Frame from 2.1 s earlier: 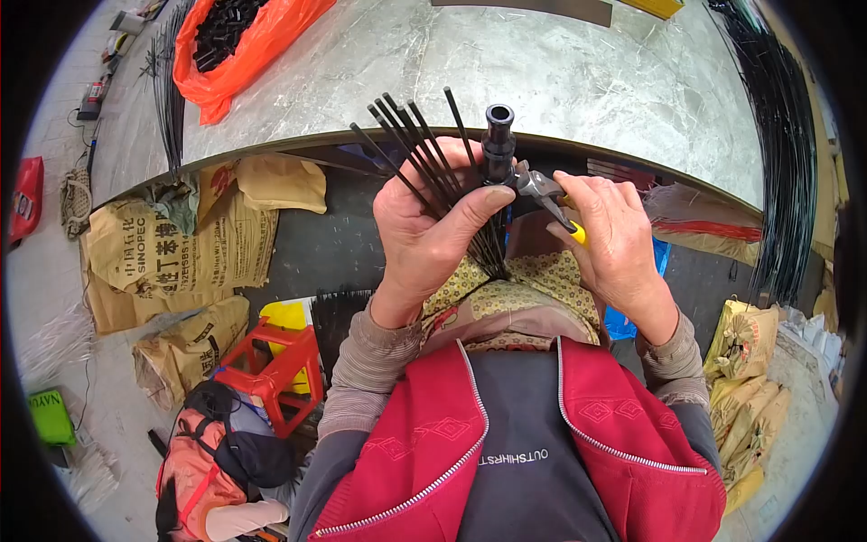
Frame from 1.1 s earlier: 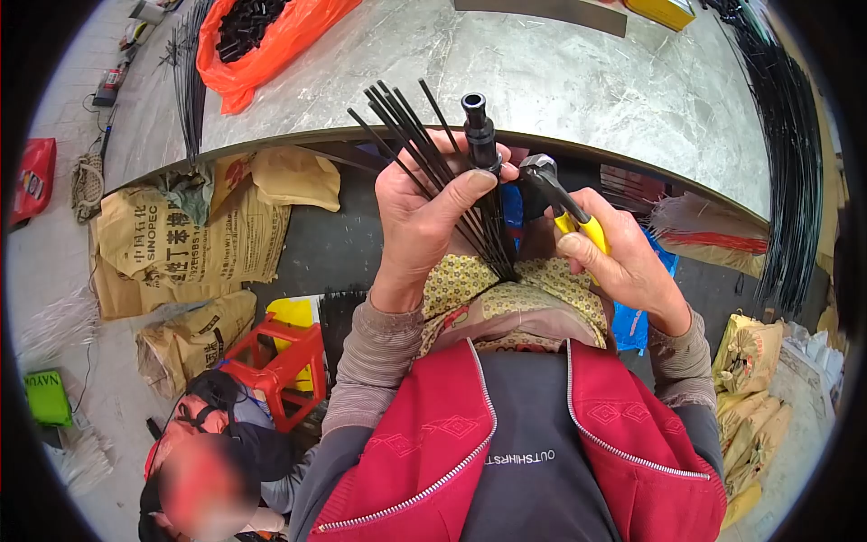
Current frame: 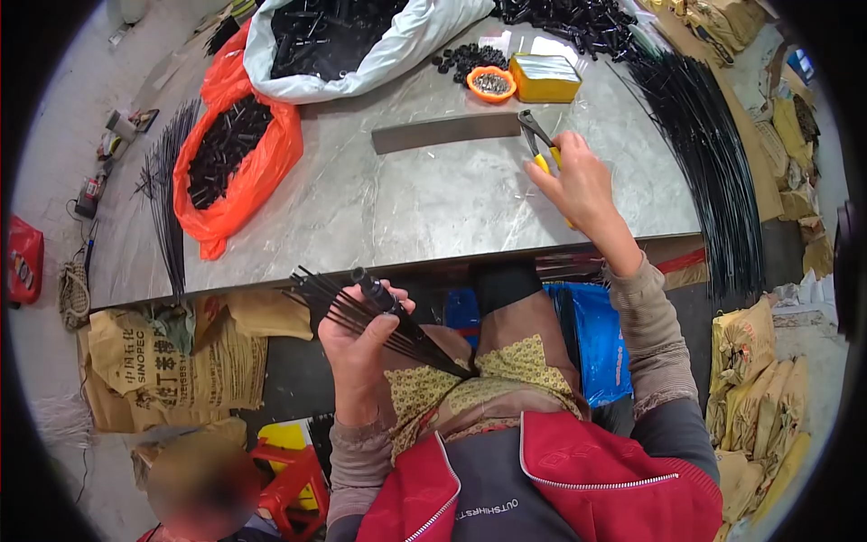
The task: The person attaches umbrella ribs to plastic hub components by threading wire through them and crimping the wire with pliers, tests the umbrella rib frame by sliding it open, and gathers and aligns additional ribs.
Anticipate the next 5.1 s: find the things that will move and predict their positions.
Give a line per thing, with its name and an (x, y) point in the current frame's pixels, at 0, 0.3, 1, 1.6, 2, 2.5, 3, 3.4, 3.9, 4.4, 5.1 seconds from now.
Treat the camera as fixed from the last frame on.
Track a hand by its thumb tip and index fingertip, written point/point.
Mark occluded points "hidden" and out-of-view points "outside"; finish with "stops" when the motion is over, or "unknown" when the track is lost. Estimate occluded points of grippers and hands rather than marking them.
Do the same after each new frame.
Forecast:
yellow-handled pliers: (545, 154) (528, 137) (534, 148) stops
black umbrella rib frame with hub: (387, 325) (383, 320) (372, 310) (372, 309) (385, 303) (380, 308) (384, 315) (386, 316) stops
small metal crimp sleeve: hidden hidden hidden hidden hidden hidden (481, 72) (472, 178) (473, 233) (479, 224) (481, 231)
left hand: (396, 317)/(382, 286) (394, 314)/(381, 284) (381, 300)/(370, 278) (380, 297)/(364, 277) (393, 292)/(378, 271) (390, 299)/(371, 277) (392, 306)/(375, 283) (399, 308)/(381, 284) stops
right hand: (535, 163)/(559, 149) (516, 149)/(545, 137) (407, 133)/(408, 128) (504, 80)/(507, 75) (507, 76)/(511, 72) (496, 79)/(497, 77) (489, 74)/(491, 74) (478, 185)/(479, 174) (484, 235)/(474, 233) (494, 222)/(480, 217) (490, 228)/(481, 226)

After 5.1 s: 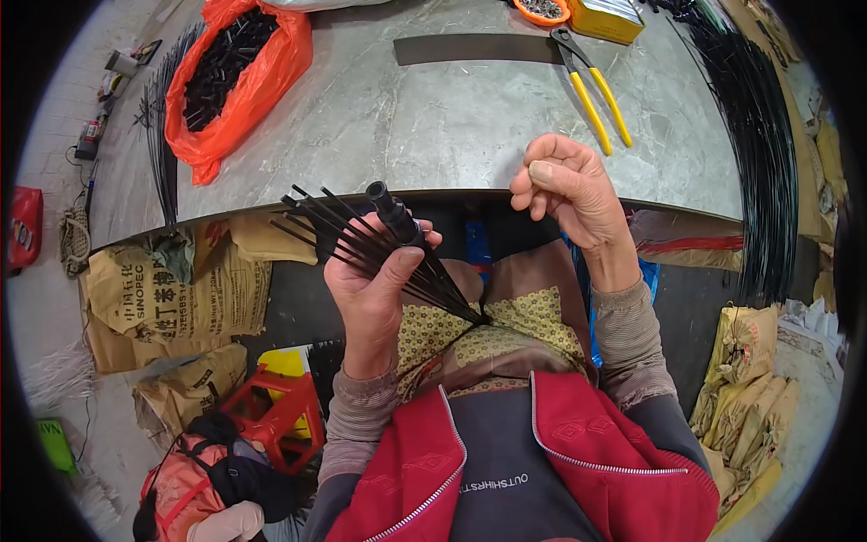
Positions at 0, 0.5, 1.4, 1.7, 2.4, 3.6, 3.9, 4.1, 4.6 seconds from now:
black umbrella rib frame with hub: (402, 257) (393, 257) (384, 261) (386, 258) (387, 254) (416, 312) (393, 280) (385, 289) (373, 283)
small metal crimp sleeve: (526, 165) (477, 215) (421, 226) (420, 224) (421, 223) hidden hidden (405, 259) (403, 253)
left hand: (419, 251)/(399, 216) (412, 248)/(395, 219) (413, 250)/(390, 220) (411, 248)/(387, 217) (413, 245)/(389, 213) (431, 290)/(401, 269) (401, 287)/(372, 266) (389, 274)/(368, 253) (389, 270)/(367, 239)
right hand: (538, 163)/(525, 159) (482, 211)/(478, 212) (432, 225)/(426, 222) (431, 220)/(423, 219) (434, 218)/(426, 217) (442, 264)/(441, 261) (421, 269)/(423, 275) (415, 262)/(412, 259) (410, 257)/(405, 247)

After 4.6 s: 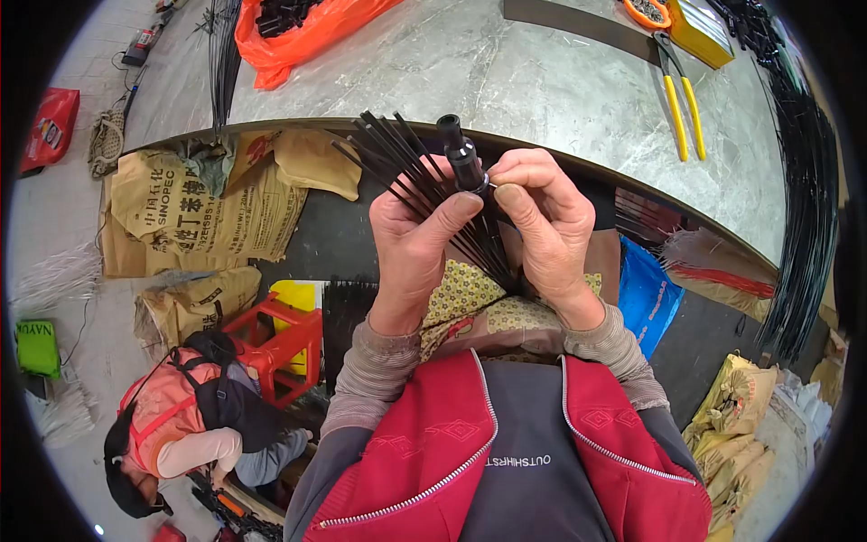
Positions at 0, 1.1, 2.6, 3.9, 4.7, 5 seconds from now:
yellow-handled pliers: (677, 89) (677, 89) (588, 215) (566, 220) (569, 222) (565, 227)
black umbrella rib frame with hub: (454, 209) (485, 189) (451, 185) (457, 185) stops
small metal crimp sleeve: (493, 186) (511, 167) hidden hidden hidden hidden
left hand: (476, 198)/(459, 162) (496, 178)/(490, 145) (462, 158)/(463, 140) (467, 172)/(472, 137) (474, 180)/(474, 142) (473, 184)/(472, 148)
right hand: (498, 192)/(497, 180) (521, 176)/(524, 147) (572, 241)/(568, 228) (550, 245)/(547, 236) (548, 248)/(547, 239) (549, 254)/(541, 238)

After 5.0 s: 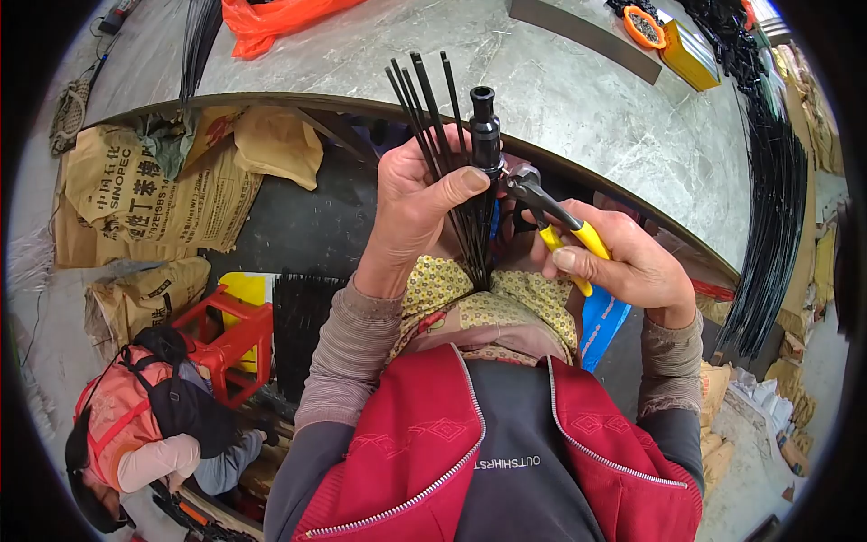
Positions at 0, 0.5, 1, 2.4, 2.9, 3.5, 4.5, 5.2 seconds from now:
yellow-handled pliers: (562, 228) (563, 224) (570, 221) (589, 207) (568, 200) (576, 205) (721, 96) (739, 116)
black umbrella rib frame with hub: (465, 183) (467, 184) (470, 185) (466, 183) (457, 175) (459, 181) (461, 191) (563, 172)
left hand: (483, 176)/(479, 139) (486, 181)/(481, 143) (492, 179)/(487, 144) (491, 169)/(485, 148) (479, 157)/(474, 137) (478, 158)/(479, 133) (474, 205)/(470, 148) (561, 219)/(565, 175)
right hand: (555, 253)/(540, 237) (559, 254)/(542, 233) (559, 242)/(562, 243) (585, 234)/(576, 229) (555, 223)/(558, 226) (557, 224)/(560, 226) (706, 97)/(725, 96) (563, 194)/(608, 164)

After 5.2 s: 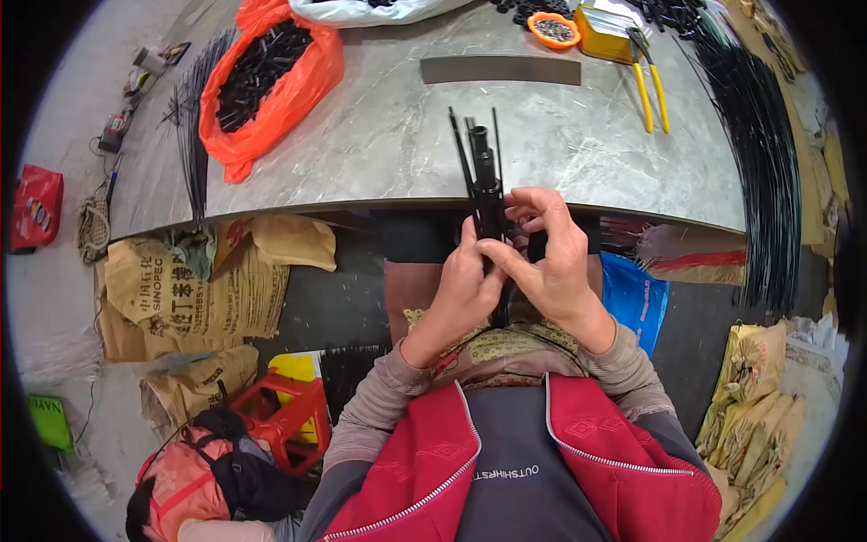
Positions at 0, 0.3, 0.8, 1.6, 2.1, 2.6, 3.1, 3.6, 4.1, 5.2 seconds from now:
black umbrella rib frame with hub: (489, 217) (533, 216) (583, 211) (594, 297) (435, 296) (459, 322) (465, 271) (504, 319) (510, 328) (510, 289)
left hand: (508, 256)/(500, 215) (543, 272)/(532, 222) (546, 305)/(547, 281) (520, 304)/(550, 261) (201, 313)/(293, 339) (490, 359)/(491, 360) (578, 286)/(558, 297) (532, 298)/(512, 333) (554, 305)/(515, 344) (516, 266)/(493, 212)
right hand: (487, 238)/(516, 197) (523, 220)/(549, 184) (603, 208)/(572, 189) (742, 293)/(732, 283) (520, 315)/(506, 322) (500, 327)/(517, 277) (479, 323)/(481, 302) (559, 279)/(573, 257) (620, 273)/(632, 264) (540, 230)/(522, 215)

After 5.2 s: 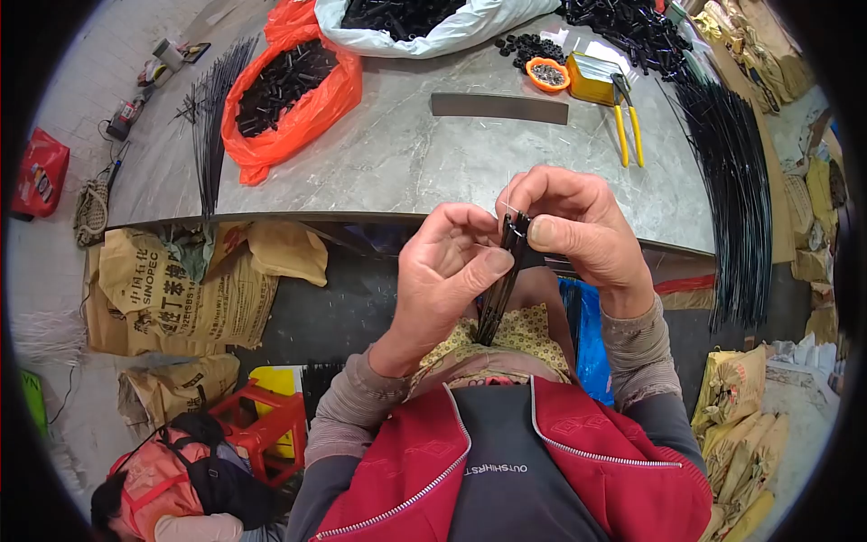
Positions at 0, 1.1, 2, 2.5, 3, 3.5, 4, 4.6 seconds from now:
black umbrella rib frame with hub: (504, 271) (506, 244) (508, 246) stops
left hand: (508, 256)/(491, 217) (490, 194)/(488, 179) (461, 159)/(483, 170) (491, 204)/(469, 136) (489, 200)/(492, 153) (479, 192)/(504, 168) (492, 199)/(514, 170) (499, 215)/(519, 177)
right hand: (527, 225)/(514, 216) (518, 193)/(524, 186) (530, 201)/(513, 192) (551, 175)/(525, 188) (553, 168)/(530, 185) (552, 163)/(532, 182) (551, 158)/(535, 178) (547, 162)/(529, 182)

